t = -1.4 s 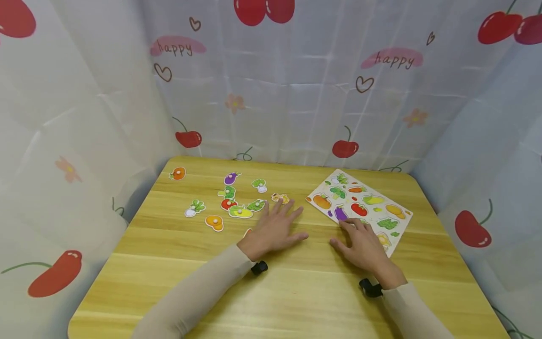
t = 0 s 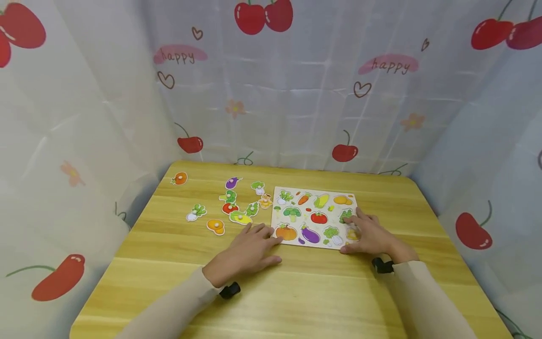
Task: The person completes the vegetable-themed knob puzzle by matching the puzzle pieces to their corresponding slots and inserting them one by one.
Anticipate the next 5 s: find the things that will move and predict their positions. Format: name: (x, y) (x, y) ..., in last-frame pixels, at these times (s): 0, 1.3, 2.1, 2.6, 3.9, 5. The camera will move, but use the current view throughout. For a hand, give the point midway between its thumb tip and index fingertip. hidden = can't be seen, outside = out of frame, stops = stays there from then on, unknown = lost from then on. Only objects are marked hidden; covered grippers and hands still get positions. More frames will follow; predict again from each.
wooden vegetable puzzle board: (314, 218) (303, 218) stops
white radish puzzle piece with green leaves: (196, 213) (196, 213) (200, 210) (199, 212) (217, 204) (269, 198)
left hand: (284, 249) (236, 220) (203, 211) (201, 212) (217, 205) (266, 196)

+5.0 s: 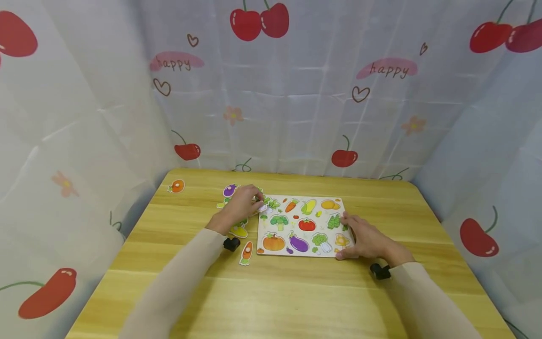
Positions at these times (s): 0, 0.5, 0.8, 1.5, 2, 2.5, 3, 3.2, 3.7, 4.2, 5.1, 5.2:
left hand: (265, 203) (272, 204) (274, 204) (273, 204) (275, 205) (275, 206) (275, 206) (274, 206) (275, 206) (272, 203) (240, 207) (238, 209)

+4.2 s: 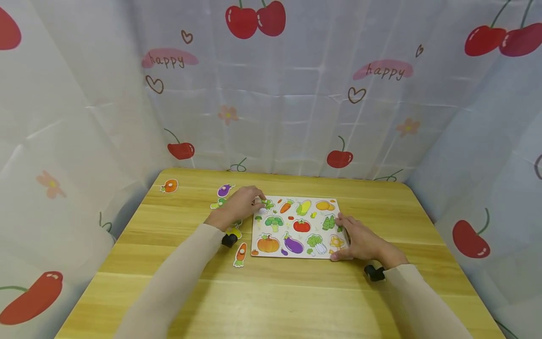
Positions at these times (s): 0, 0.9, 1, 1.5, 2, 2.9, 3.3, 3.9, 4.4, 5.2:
orange carrot puzzle piece: (240, 254) (240, 254) (240, 254) (240, 254) (240, 254) (241, 256) (240, 252) (240, 251) (239, 251) (246, 243)
left hand: (267, 203) (234, 208) (232, 210) (226, 220) (231, 231) (245, 257) (243, 254) (242, 254) (240, 254) (249, 242)

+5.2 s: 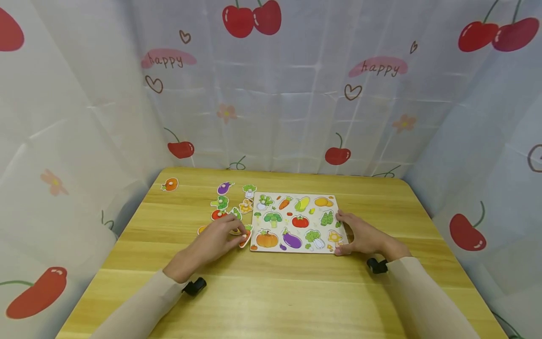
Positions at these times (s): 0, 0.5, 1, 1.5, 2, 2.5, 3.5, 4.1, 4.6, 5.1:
orange carrot puzzle piece: (246, 239) (259, 230) (267, 220) (274, 211) (282, 205) stops
left hand: (248, 237) (261, 230) (270, 220) (277, 210) (284, 205) stops

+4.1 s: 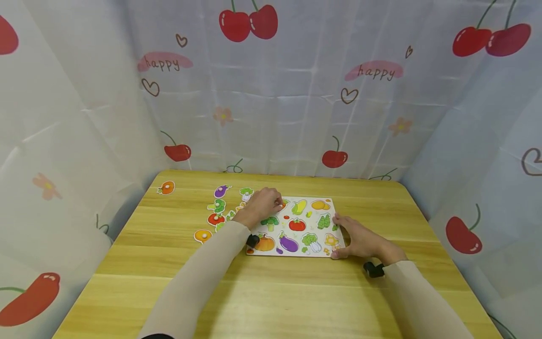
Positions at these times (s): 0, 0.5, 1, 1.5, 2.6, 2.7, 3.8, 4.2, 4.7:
left hand: (284, 205) (284, 207) (283, 207) (272, 205) (234, 224) (232, 226) (229, 232) (229, 231) (234, 228)

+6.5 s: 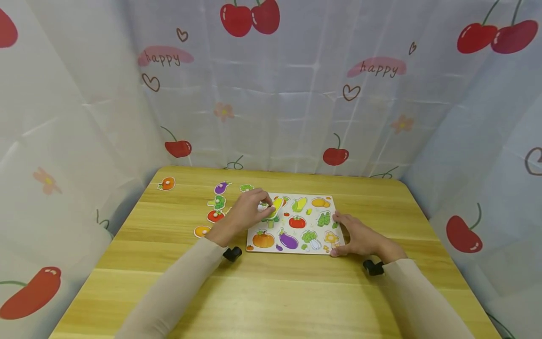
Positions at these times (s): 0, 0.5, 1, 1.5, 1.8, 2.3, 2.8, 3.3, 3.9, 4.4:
yellow corn puzzle piece: (275, 207) (282, 203) (290, 200) (295, 201) (297, 203) stops
left hand: (275, 208) (283, 205) (292, 201) (297, 202) (299, 204) (302, 205) stops

